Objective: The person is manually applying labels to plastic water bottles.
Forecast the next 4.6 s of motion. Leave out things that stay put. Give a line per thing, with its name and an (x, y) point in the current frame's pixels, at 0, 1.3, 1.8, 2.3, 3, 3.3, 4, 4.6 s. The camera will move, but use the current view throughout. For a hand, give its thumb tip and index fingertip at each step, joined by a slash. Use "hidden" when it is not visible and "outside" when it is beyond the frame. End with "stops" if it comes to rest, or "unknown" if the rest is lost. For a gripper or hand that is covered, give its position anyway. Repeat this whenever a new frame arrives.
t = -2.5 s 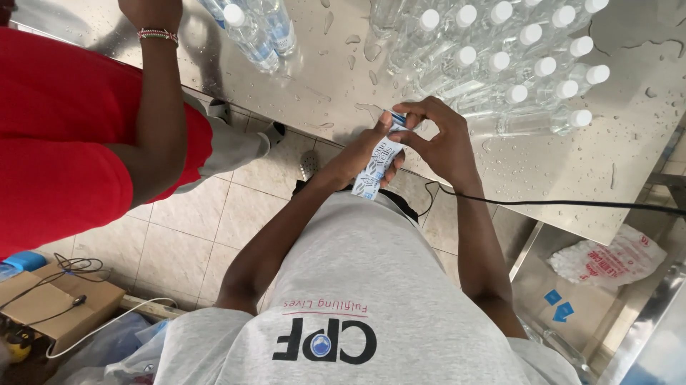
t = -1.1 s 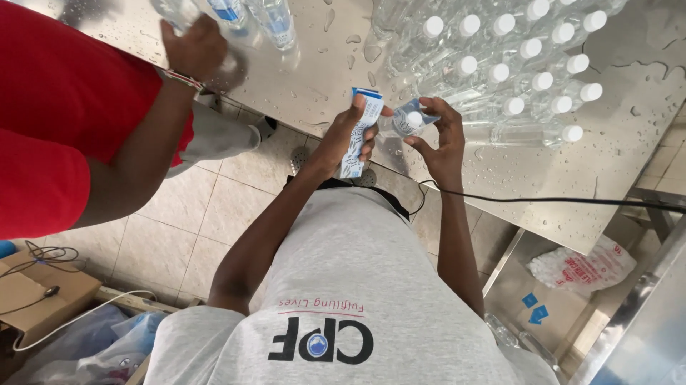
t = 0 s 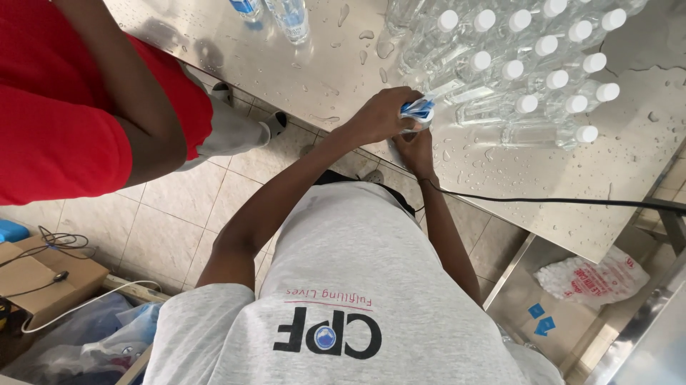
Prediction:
stack of blue and white labels: (417, 109) (225, 9) (372, 143) (373, 156) (363, 132) (380, 109) (418, 111) (415, 111)
clear water bottle: (413, 125) (251, 36) (264, 25) (264, 25) (264, 25) (264, 25) (264, 25) hidden
clear water bottle: hidden (402, 114) (410, 117) (410, 117) (410, 117) (410, 117) (417, 126) (410, 125)
blue and white label sleeve: (408, 133) (257, 68) (270, 34) (270, 34) (270, 34) (270, 34) (270, 34) hidden
blue and white label sleeve: hidden hidden hidden (394, 135) (423, 114) (425, 105) (413, 133) (406, 134)
left hand: (417, 124)/(422, 100) (266, 18)/outside (363, 92)/(401, 132) (389, 108)/(404, 148) (362, 93)/(393, 120) (407, 113)/(405, 110) (419, 120)/(422, 99) (413, 124)/(420, 98)
right hand: (387, 133)/(404, 113) (412, 124)/(405, 82) (384, 129)/(400, 88) (410, 130)/(418, 118) (436, 120)/(446, 101) (411, 128)/(444, 94) (393, 132)/(419, 103) (387, 136)/(402, 120)

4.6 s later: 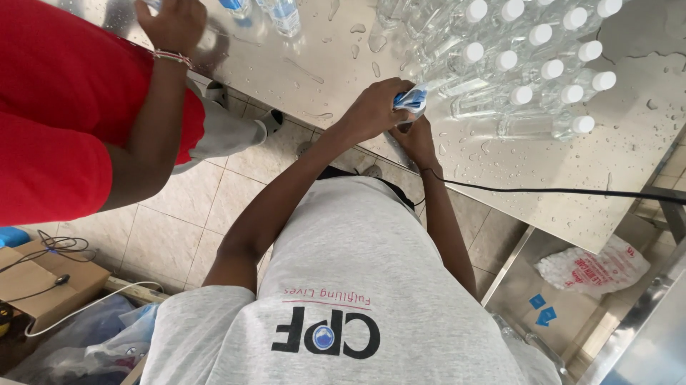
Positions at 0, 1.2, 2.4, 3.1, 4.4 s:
stack of blue and white labels: (409, 101) outside (371, 159) (376, 133) (415, 112)
clear water bottle: (405, 115) (237, 2) stops
clear water bottle: hidden (389, 19) (411, 120) (411, 120) (408, 125)
blue and white label sleeve: (402, 125) (247, 17) stops
blue and white label sleeve: hidden hidden (399, 143) (423, 116) (404, 135)
left hand: (408, 114)/(414, 87) outside (394, 116)/(400, 157) (385, 105)/(404, 113) (413, 126)/(424, 101)
right hand: (383, 127)/(397, 111) (388, 37)/outside (418, 135)/(421, 125) (424, 135)/(435, 118) (385, 138)/(414, 111)

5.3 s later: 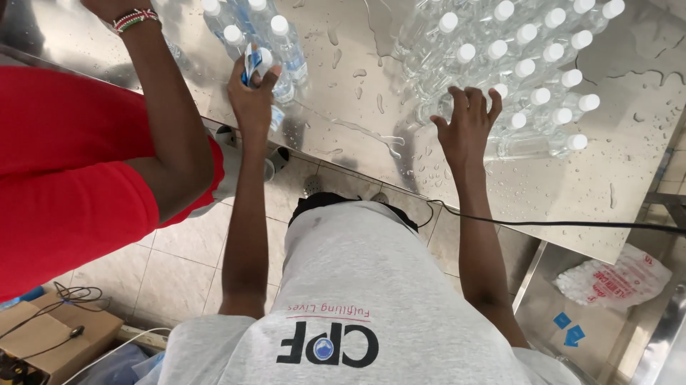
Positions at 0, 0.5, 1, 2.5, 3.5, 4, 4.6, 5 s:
stack of blue and white labels: (251, 65) (376, 158) (386, 185) (420, 143) (303, 46) (359, 126) (395, 177) (399, 174)
clear water bottle: (270, 91) (284, 79) stops
clear water bottle: (439, 109) (419, 150) (419, 150) (417, 156) (312, 69) stops
clear water bottle: hidden hidden hidden hidden (444, 76) (420, 119) (427, 141) (427, 141)
blue and white label sleeve: (274, 115) (279, 89) (279, 89) (279, 89) (279, 89) (279, 89) hidden hidden
blue and white label sleeve: hidden hidden (397, 170) (412, 163) (314, 79) stops
blue and white label sleeve: hidden hidden hidden hidden hidden hidden (426, 151) (459, 154)
left hand: (277, 70)/(262, 53) (367, 115)/(407, 140) (399, 139)/(417, 175) (423, 158)/(426, 132) (314, 55)/(300, 36) (352, 85)/(380, 92) (408, 122)/(424, 167) (413, 134)/(420, 174)
right hand: (428, 120)/(450, 91) (409, 153)/(424, 120) (410, 161)/(418, 152) (399, 163)/(416, 144) (433, 74)/(454, 36) (421, 131)/(422, 103) (409, 163)/(418, 128) (438, 159)/(445, 149)

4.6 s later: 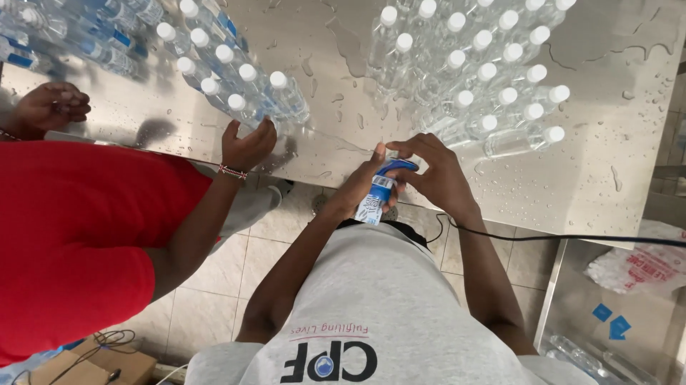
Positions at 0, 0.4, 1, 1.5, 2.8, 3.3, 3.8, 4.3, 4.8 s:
stack of blue and white labels: (376, 195) (380, 191) (374, 189) (356, 173) (406, 153) (330, 139) (242, 104) (359, 181) (369, 211)
clear water bottle: (393, 158) (393, 158) (393, 158) (393, 158) (403, 167) (342, 151) (258, 122) stops
clear water bottle: hidden hidden hidden hidden hidden hidden (388, 103) (391, 154) (391, 154)
blue and white label sleeve: (398, 167) (435, 165) (499, 181) (412, 157) (405, 175) (347, 157) (264, 129) stops
left hand: (380, 141)/(405, 180) (386, 151)/(402, 188) (377, 150)/(394, 188) (341, 146)/(380, 148) (405, 165)/(412, 145) (343, 146)/(334, 128) (254, 109)/(233, 95) (341, 141)/(386, 163) (376, 164)/(405, 179)
right hand: (388, 179)/(390, 145) (418, 171)/(423, 160) (507, 168)/(515, 152) (421, 149)/(421, 142) (389, 178)/(403, 161) (390, 103)/(413, 70) (385, 108)/(398, 66) (389, 167)/(411, 119) (459, 169)/(467, 157)

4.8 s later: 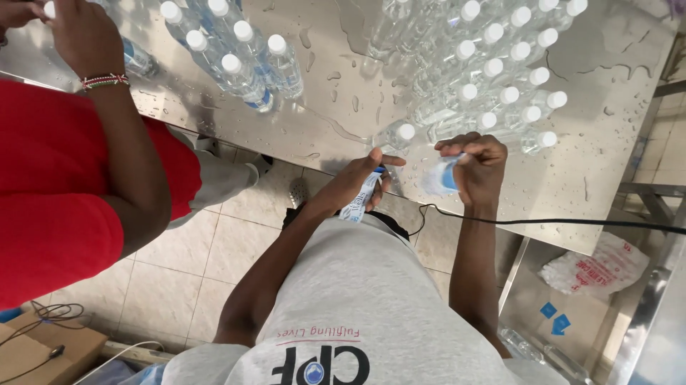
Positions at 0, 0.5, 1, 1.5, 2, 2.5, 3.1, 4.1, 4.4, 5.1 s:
stack of blue and white labels: (362, 195) (356, 195) (355, 195) (350, 194) (386, 143) (352, 147) (386, 130) (275, 102) (223, 75) (351, 171)
clear water bottle: (392, 138) (392, 138) (392, 138) (392, 138) (392, 138) (392, 138) (393, 137) (286, 114) (245, 86) (251, 87)
clear water bottle: hidden hidden hidden hidden hidden hidden hidden (381, 25) (378, 54) (391, 145)
blue and white label sleeve: (443, 175) (473, 145) (435, 139) (414, 130) (406, 123) (407, 126) (393, 148) (290, 123) (251, 95) (257, 96)
left hand: (377, 146)/(402, 165) (369, 148)/(394, 161) (369, 150)/(392, 162) (365, 145)/(388, 152) (406, 137)/(407, 116) (368, 138)/(376, 120) (396, 143)/(407, 118) (293, 106)/(287, 87) (245, 71)/(230, 52) (339, 117)/(377, 125)
right hand: (457, 162)/(466, 150) (489, 136)/(487, 131) (450, 132)/(445, 118) (433, 129)/(423, 118) (429, 115)/(423, 125) (390, 146)/(425, 108) (377, 149)/(394, 126) (368, 34)/outside (376, 67)/(375, 18) (370, 172)/(374, 138)

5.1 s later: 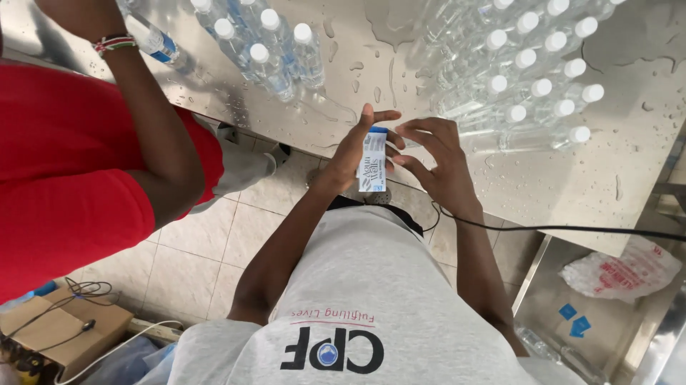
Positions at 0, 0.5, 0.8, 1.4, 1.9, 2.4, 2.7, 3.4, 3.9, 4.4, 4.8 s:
stack of blue and white labels: (373, 160) (379, 179) (359, 170) (366, 167) (397, 164) (378, 151) (371, 140) (418, 128) (324, 98) (314, 117) (373, 149)
clear water bottle: (407, 139) (407, 139) (407, 139) (407, 139) (407, 139) (407, 139) (414, 132) (417, 134) (331, 108) (301, 86) (301, 86)
clear water bottle: hidden hidden hidden hidden hidden hidden hidden hidden (468, 99) (442, 125) (425, 150)
blue and white label sleeve: hidden (391, 170) (432, 131) (444, 124) (428, 130) (425, 127) (406, 137) (413, 145) (333, 116) (320, 106) (307, 96)
left hand: (364, 106)/(400, 115) (387, 133)/(415, 146) (359, 127)/(387, 138) (369, 126)/(394, 135) (405, 135)/(417, 120) (377, 113)/(399, 112) (387, 125)/(397, 116) (430, 137)/(436, 119) (346, 94)/(335, 77) (293, 78)/(322, 69) (358, 101)/(396, 105)
right hand: (393, 162)/(398, 127) (402, 160)/(404, 151) (447, 132)/(453, 118) (458, 126)/(465, 110) (446, 128)/(446, 118) (411, 146)/(446, 110) (399, 148)/(433, 116) (398, 150)/(415, 130) (467, 109)/(489, 71) (449, 135)/(456, 106) (408, 163)/(418, 134)

